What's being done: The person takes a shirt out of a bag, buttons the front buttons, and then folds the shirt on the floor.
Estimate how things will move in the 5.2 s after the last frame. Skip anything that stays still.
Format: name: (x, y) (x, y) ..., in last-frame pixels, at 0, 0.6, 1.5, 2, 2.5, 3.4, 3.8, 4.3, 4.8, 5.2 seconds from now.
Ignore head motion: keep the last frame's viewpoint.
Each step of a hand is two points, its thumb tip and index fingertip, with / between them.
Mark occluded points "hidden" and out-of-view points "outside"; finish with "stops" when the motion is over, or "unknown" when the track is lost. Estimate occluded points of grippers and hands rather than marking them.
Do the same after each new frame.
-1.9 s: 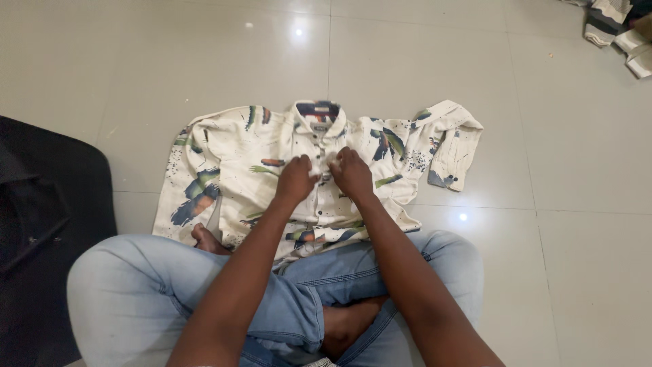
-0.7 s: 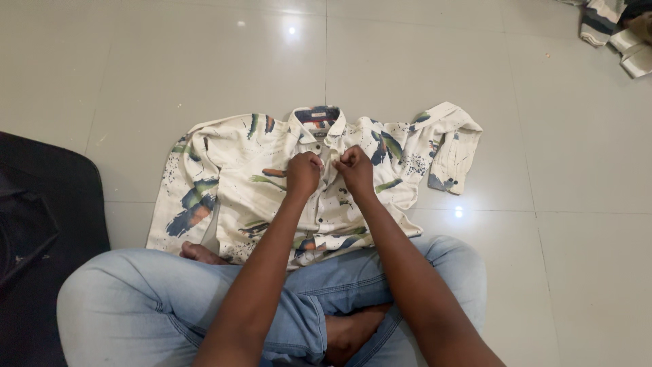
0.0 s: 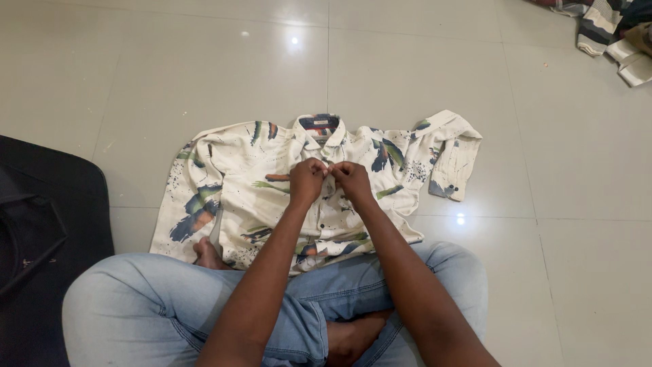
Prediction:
left hand: (325, 170)/(323, 171) (324, 166)/(322, 163) (324, 168)/(323, 164) (325, 169)/(322, 167) (324, 168)/(321, 166) (322, 167)/(321, 166) (323, 167)/(321, 168) (322, 168)/(320, 167) (322, 169)/(319, 165) (319, 170)/(311, 158)
right hand: (331, 168)/(330, 173) (331, 170)/(333, 160) (331, 168)/(338, 163) (329, 169)/(337, 163) (329, 170)/(335, 164) (329, 169)/(333, 164) (325, 169)/(334, 168) (327, 172)/(331, 171) (329, 173)/(328, 168) (338, 170)/(344, 157)

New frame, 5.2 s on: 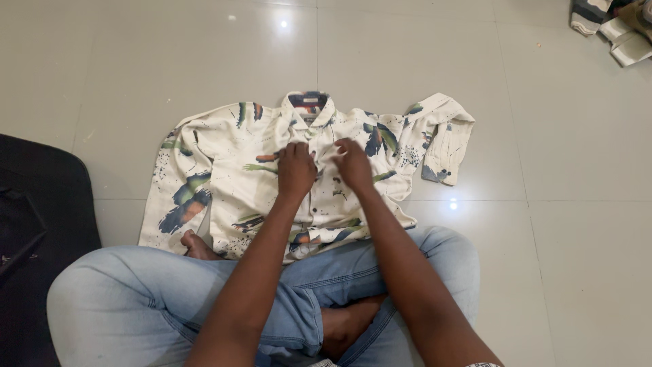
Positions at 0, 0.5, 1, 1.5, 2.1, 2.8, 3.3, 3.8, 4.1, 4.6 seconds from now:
cream shirt with paint-stroke print: (318, 186) (317, 172) (313, 172) (304, 184) (308, 155) (327, 150) (291, 142) (302, 156) (201, 278) (275, 152)
left hand: (313, 159)/(306, 147) (318, 154)/(301, 121) (316, 175)/(301, 138) (296, 237)/(268, 194) (269, 172)/(256, 146) (249, 166)/(243, 141) (225, 178)/(191, 153) (173, 179)/(159, 170) (58, 172)/(56, 164) (258, 134)/(231, 91)
right hand: (333, 159)/(339, 145) (354, 181)/(379, 132) (358, 185)/(382, 142) (342, 237)/(345, 213) (316, 227)/(304, 206) (341, 215)/(336, 195) (339, 182)/(340, 172) (367, 207)/(360, 188) outside (416, 141)/(407, 146)

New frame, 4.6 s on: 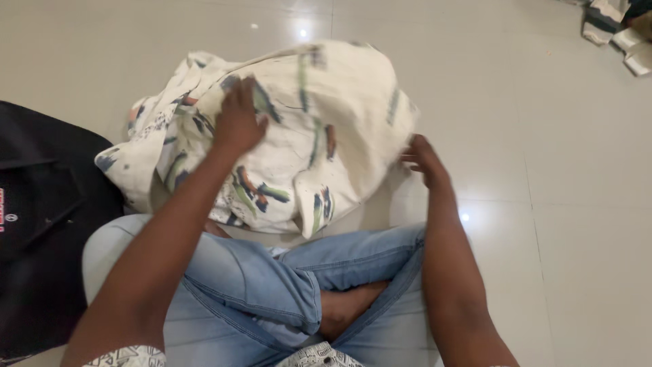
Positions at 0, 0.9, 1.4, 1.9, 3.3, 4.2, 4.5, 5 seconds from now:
cream shirt with paint-stroke print: (280, 138) (299, 149) (310, 154) (313, 155) (298, 136) (312, 150) (315, 154) (313, 146)
left hand: (265, 120)/(242, 79) (274, 178)/(243, 145) (215, 150)/(205, 139) unknown
right hand: (411, 130)/(404, 137) (371, 156)/(383, 134) (386, 168)/(400, 151) (376, 158)/(387, 149) (415, 160)/(430, 165) (448, 176)/(449, 167) (464, 188)/(473, 189) (390, 147)/(404, 131)

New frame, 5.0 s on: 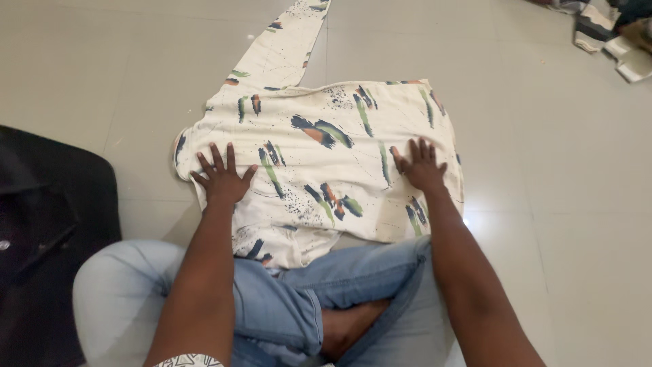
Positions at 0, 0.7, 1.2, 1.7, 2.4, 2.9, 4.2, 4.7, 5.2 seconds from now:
cream shirt with paint-stroke print: (318, 158) (315, 142) (309, 136) (312, 140) (307, 139) (308, 144) (322, 151) (312, 137) (309, 133)
left hand: (256, 166)/(230, 143) (277, 77)/(263, 61) (235, 117)/(217, 91) (229, 125)/(224, 97) (223, 122)/(218, 93) (226, 154)/(194, 124) (229, 207)/(225, 204) (205, 176)/(208, 170) (212, 159)/(214, 150)
right hand: (397, 158)/(411, 141) (369, 158)/(375, 135) (410, 134)/(425, 121) (271, 129)/(272, 106) (388, 145)/(392, 120) (355, 206)/(362, 188) (453, 223)/(447, 217) (450, 162)/(451, 156) (329, 220)/(316, 209)

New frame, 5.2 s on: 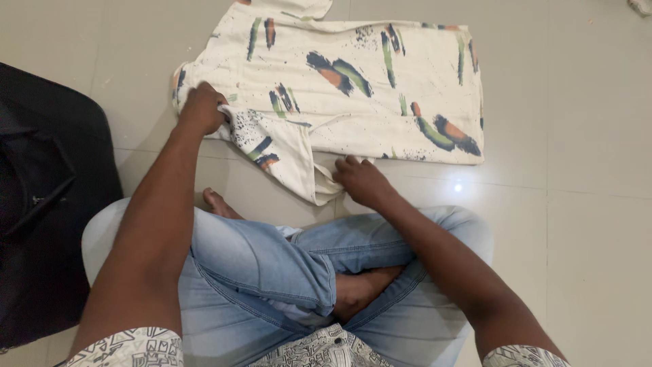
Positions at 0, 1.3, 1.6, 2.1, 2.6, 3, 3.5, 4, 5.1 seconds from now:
cream shirt with paint-stroke print: (331, 97) (329, 91) (331, 90) (345, 97) (327, 92) (327, 96) (322, 88) (325, 98) (334, 101)
left hand: (222, 118)/(225, 109) (217, 115)/(204, 116) (213, 121)/(201, 128) (231, 112)/(220, 111) (212, 113)/(206, 111) (246, 121)/(222, 114) (255, 138)/(221, 109) (255, 145)/(227, 118) (380, 87)/(374, 74)
right hand: (347, 194)/(334, 181) (465, 131)/(475, 127) (472, 136)/(479, 124) (466, 138)/(470, 122) (470, 123)/(470, 119) (416, 120)/(418, 99) (438, 124)/(453, 99) (444, 129)/(463, 106) (418, 91)/(422, 85)

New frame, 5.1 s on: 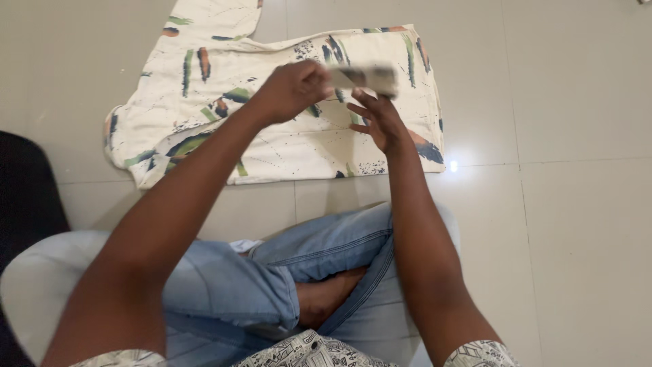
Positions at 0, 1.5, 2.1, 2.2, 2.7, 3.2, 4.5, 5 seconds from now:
cream shirt with paint-stroke print: (280, 112) (280, 112) (287, 112) (287, 110) (284, 110) (273, 121) (281, 123) (288, 149)
left hand: (320, 94)/(314, 81) (170, 162)/(167, 160) (264, 129)/(239, 106) (229, 128)/(199, 110) (215, 126)/(183, 108) (272, 137)/(247, 112) (168, 54)/(150, 56) (161, 121)/(159, 114)
right hand: (360, 93)/(368, 84) (429, 131)/(429, 123) (379, 152)/(395, 132) (378, 152)/(395, 132) (380, 149)/(395, 129) (338, 150)/(349, 133) (403, 52)/(398, 50) (411, 126)/(409, 123)

